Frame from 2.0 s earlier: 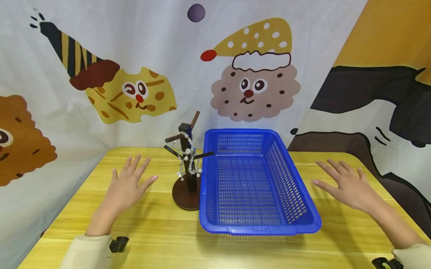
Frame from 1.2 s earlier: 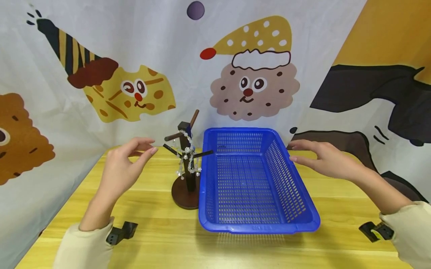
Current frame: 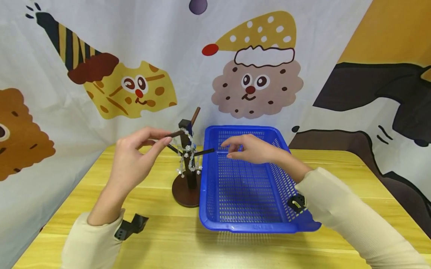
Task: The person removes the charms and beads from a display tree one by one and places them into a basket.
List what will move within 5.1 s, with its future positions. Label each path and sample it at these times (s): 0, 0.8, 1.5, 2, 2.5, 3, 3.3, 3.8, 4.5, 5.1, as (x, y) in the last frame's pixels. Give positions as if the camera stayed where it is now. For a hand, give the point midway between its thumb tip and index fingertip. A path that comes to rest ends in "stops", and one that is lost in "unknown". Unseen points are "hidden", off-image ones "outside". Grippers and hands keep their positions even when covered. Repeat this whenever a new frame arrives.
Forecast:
clear bead bracelet with flower charm: (195, 162) (195, 162) (195, 163) (198, 162) (202, 160) (212, 159) (215, 156) (226, 153) (234, 161) (230, 170)
right hand: (225, 152) (202, 153) (201, 158) (206, 157) (212, 154) (219, 153) (224, 150) (233, 148) (241, 156) (236, 165)

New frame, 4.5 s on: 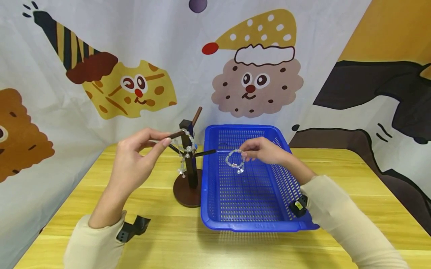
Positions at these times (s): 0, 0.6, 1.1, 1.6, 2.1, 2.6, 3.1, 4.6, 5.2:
clear bead bracelet with flower charm: (235, 160) (231, 170) (225, 180) stops
left hand: (170, 140) (170, 141) (170, 141) (170, 140) (170, 140) (170, 141) (170, 140) (158, 127) (152, 119)
right hand: (242, 155) (237, 164) (235, 164) (236, 159) (230, 153) (218, 154) (216, 153) (207, 163) (196, 166)

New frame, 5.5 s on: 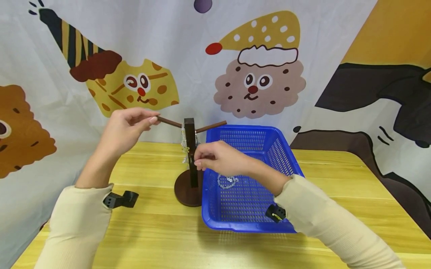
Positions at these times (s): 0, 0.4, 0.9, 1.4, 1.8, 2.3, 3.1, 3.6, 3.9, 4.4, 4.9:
blue charm keychain: (198, 146) (198, 146) (198, 146) (199, 147) (198, 147) (200, 150) (215, 142) (225, 136) (233, 134) (243, 136) (244, 149)
right hand: (197, 166) (203, 158) (205, 149) (199, 149) (198, 150) (200, 153) (216, 147) (228, 142) (235, 139) (244, 141) (245, 152)

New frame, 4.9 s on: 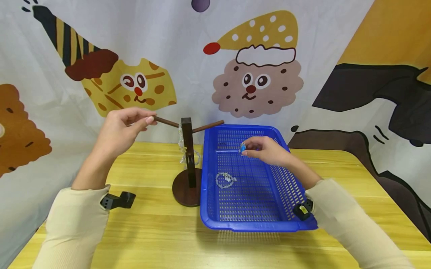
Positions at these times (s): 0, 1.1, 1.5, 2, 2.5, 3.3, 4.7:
blue charm keychain: (242, 149) (222, 179) stops
left hand: (155, 117) (155, 117) (154, 117) (154, 117) (155, 117) (172, 142) (182, 162)
right hand: (243, 152) (243, 153) (239, 145) (230, 132) (225, 126) (226, 127) (227, 134)

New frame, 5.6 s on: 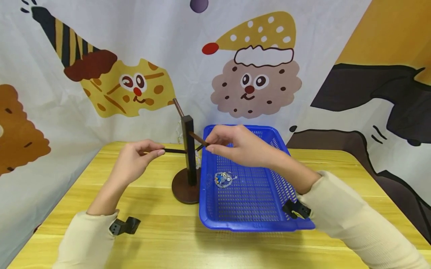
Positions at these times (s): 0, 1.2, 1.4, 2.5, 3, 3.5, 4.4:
clear bead bracelet with small pendant: (198, 160) (198, 160) (198, 160) (198, 160) (198, 160) (197, 165) (211, 158)
right hand: (209, 150) (186, 158) (189, 157) (201, 167) (194, 170) (196, 169) (208, 159)

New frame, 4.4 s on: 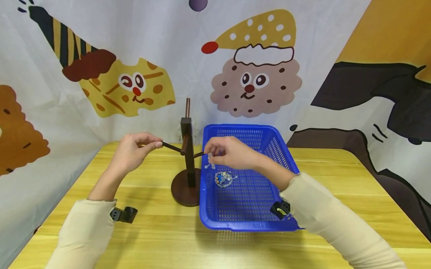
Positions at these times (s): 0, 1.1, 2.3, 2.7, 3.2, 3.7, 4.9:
clear bead bracelet with small pendant: (211, 158) (235, 147) (248, 158) (246, 161) (246, 176) stops
right hand: (208, 159) (238, 141) (250, 153) (250, 156) (249, 154) (239, 150) (219, 153)

